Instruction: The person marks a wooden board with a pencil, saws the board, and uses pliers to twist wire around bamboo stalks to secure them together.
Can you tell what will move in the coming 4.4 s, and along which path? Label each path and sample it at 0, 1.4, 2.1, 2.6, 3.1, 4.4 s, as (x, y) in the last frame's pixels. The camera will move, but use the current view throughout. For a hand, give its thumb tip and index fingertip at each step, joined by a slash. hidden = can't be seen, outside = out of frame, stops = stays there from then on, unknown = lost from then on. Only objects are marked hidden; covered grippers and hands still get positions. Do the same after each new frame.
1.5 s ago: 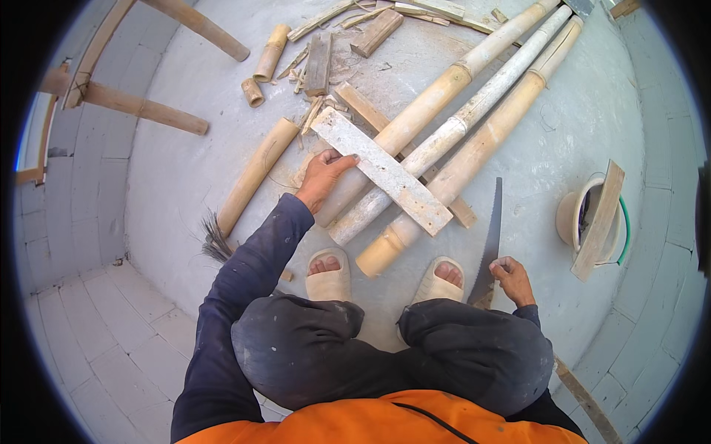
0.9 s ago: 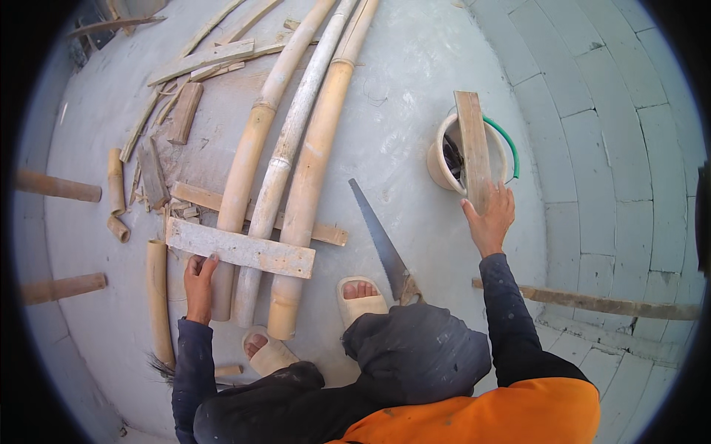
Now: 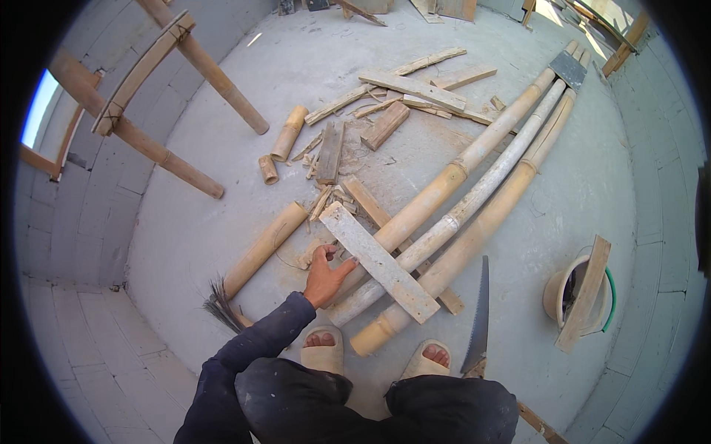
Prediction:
left hand: (352, 261)/(333, 250) outside (44, 228)/(47, 224) (73, 131)/(73, 135) (74, 129)/(74, 135) (78, 126)/(80, 134)
right hand: (470, 393)/(477, 391) (437, 331)/(462, 331) (73, 134)/(82, 132) (80, 112)/(85, 106) (80, 110)/(85, 105) (91, 104)/(95, 102)

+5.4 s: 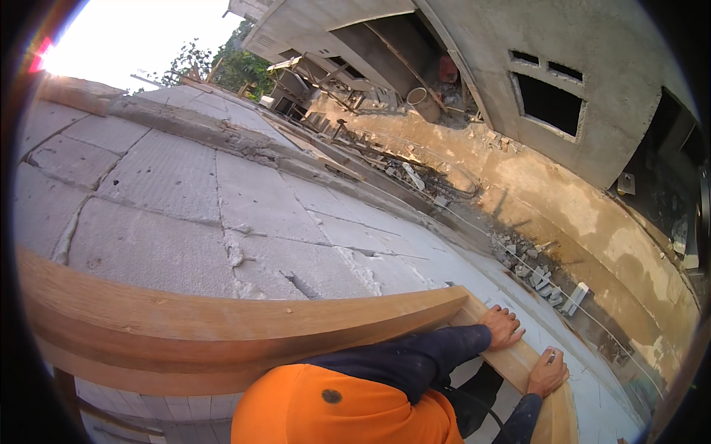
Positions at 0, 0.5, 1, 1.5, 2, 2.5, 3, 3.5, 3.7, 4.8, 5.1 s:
left hand: (520, 332)/(510, 330) (513, 331)/(505, 330) (513, 327)/(505, 325) (512, 326)/(504, 323) (509, 325)/(501, 323) (511, 324)/(502, 322) (514, 326)/(505, 323) (526, 324)/(518, 318) (527, 316)/(516, 306) (361, 383)/(372, 372) (303, 415)/(309, 410)
right hand: (551, 350)/(553, 352) (545, 350)/(549, 352) (547, 349)/(549, 352) (546, 350)/(549, 353) (545, 349)/(547, 352) (547, 349)/(546, 353) (548, 345)/(552, 351) (548, 344)/(560, 349) (478, 380)/(496, 385) (301, 373)/(301, 369) (280, 377)/(282, 372)

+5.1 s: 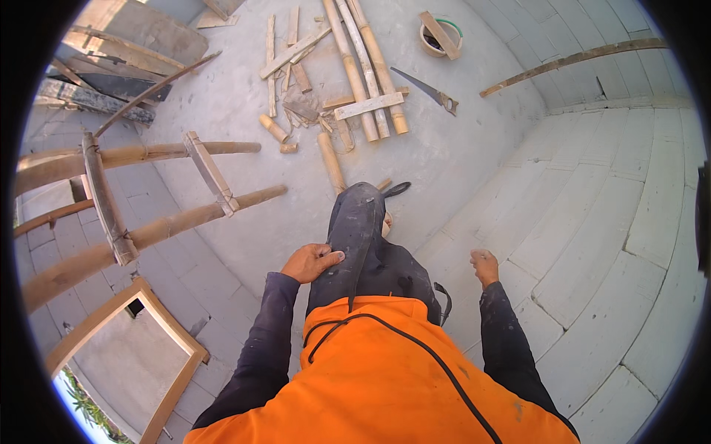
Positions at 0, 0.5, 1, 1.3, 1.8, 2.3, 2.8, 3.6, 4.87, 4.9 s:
brown wooden board: (440, 36) (440, 36) (440, 36) (440, 36) (440, 36) (437, 32) (427, 28) (368, 90) (365, 95) (365, 95)
left hand: (342, 254)/(326, 268) (444, 158)/(427, 171) (494, 162)/(491, 177) (517, 171)/(515, 184) (408, 144)/(399, 150) (378, 109)/(362, 102) (369, 120)/(354, 124) (387, 105)/(369, 108) stops
right hand: (471, 251)/(473, 253) (509, 135)/(509, 137) (484, 80)/(484, 81) (471, 72)/(471, 73) (462, 83)/(464, 80) (444, 59)/(448, 46) (442, 50)/(444, 35) (399, 89)/(382, 83) (385, 87)/(369, 84) (384, 87)/(369, 85)

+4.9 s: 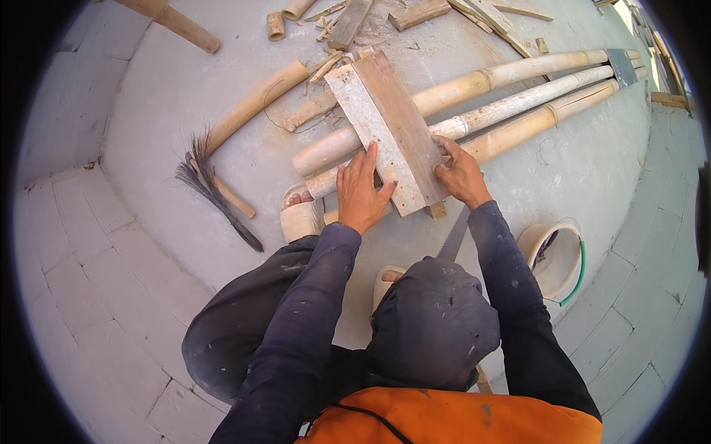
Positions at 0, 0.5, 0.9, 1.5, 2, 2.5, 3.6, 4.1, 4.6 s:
brown wooden board: (403, 127) (407, 127) (418, 133) (411, 122) stops
small thin marking pencil: hidden hidden hidden hidden hidden hidden (544, 250) (468, 135) (368, 107)
left hand: (392, 184)/(370, 143) (382, 180)/(363, 140) (378, 177)/(361, 138) (371, 171)/(371, 128) (386, 175)/(392, 137) (391, 185)/(394, 149) (396, 184)/(400, 148) (410, 187)/(409, 151) unknown
right hand: (437, 169)/(436, 135) (429, 160)/(431, 147) (436, 160)/(441, 147) (551, 257)/(550, 252) (528, 234)/(530, 237) (519, 238)/(523, 244) (549, 245)/(542, 244) (471, 143)/(461, 128) (374, 104)/(375, 102)

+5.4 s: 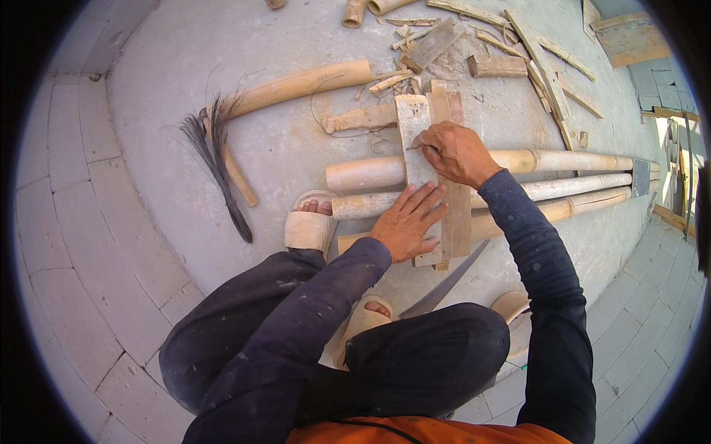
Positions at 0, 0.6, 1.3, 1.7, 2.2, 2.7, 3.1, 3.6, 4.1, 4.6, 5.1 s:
white-stained wooden board: (420, 175) (417, 175) (414, 176) (415, 175) (415, 174) (416, 172) (414, 180) (406, 177) (422, 136) (486, 175) (469, 177)
hand saw: (439, 291) (439, 291) (439, 291) (439, 291) (439, 291) (439, 291) (439, 291) (440, 282) (446, 295) (481, 345) (615, 416)
small thin marking pencil: (417, 148) (468, 144) (454, 143) (454, 146) (472, 147) (509, 187) (553, 316) hidden hidden hidden hidden
right hand: (427, 149)/(424, 144) (471, 148)/(471, 146) (460, 146)/(457, 141) (461, 151)/(458, 145) (478, 149)/(474, 147) (512, 189)/(509, 175) (550, 320)/(554, 314) (414, 320)/(423, 320) (421, 322)/(424, 325) (453, 396)/(477, 380) outside

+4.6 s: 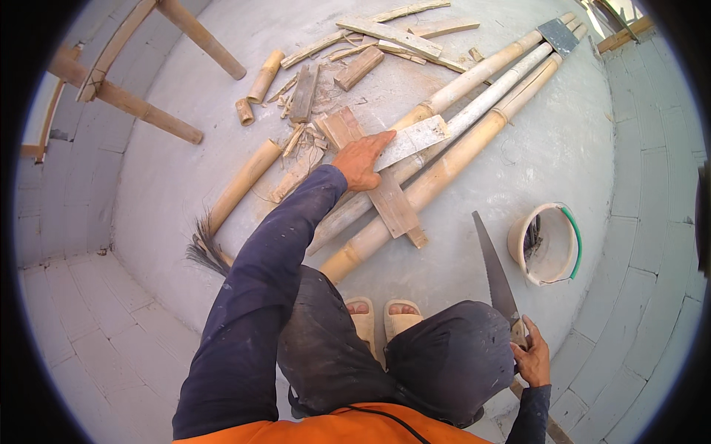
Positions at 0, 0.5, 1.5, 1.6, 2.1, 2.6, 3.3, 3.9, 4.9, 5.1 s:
white-stained wooden board: (389, 151) (377, 162) (369, 136) (371, 136) (370, 139) (367, 140) (370, 134) (378, 138) (366, 143) (381, 137)
hand saw: (499, 283) (663, 234) (425, 183) (426, 184) (433, 180) (424, 192) (406, 139) (413, 137) (412, 173) (416, 137)
left hand: (373, 175)/(389, 131) (357, 188)/(374, 146) (391, 125)/(373, 125) (392, 122)/(375, 127) (391, 125)/(373, 131) (389, 125)/(371, 132) (393, 128)/(375, 128) (402, 151)/(381, 130) (390, 153)/(371, 132) (405, 150)/(386, 128)
right hand: (508, 345)/(525, 317) (625, 372)/(658, 332) (440, 245)/(449, 214) (441, 246)/(450, 216) (457, 238)/(460, 219) (446, 260)/(452, 237) (420, 191)/(423, 171) (429, 179)/(433, 162) (429, 229)/(434, 210) (430, 177)/(435, 163)

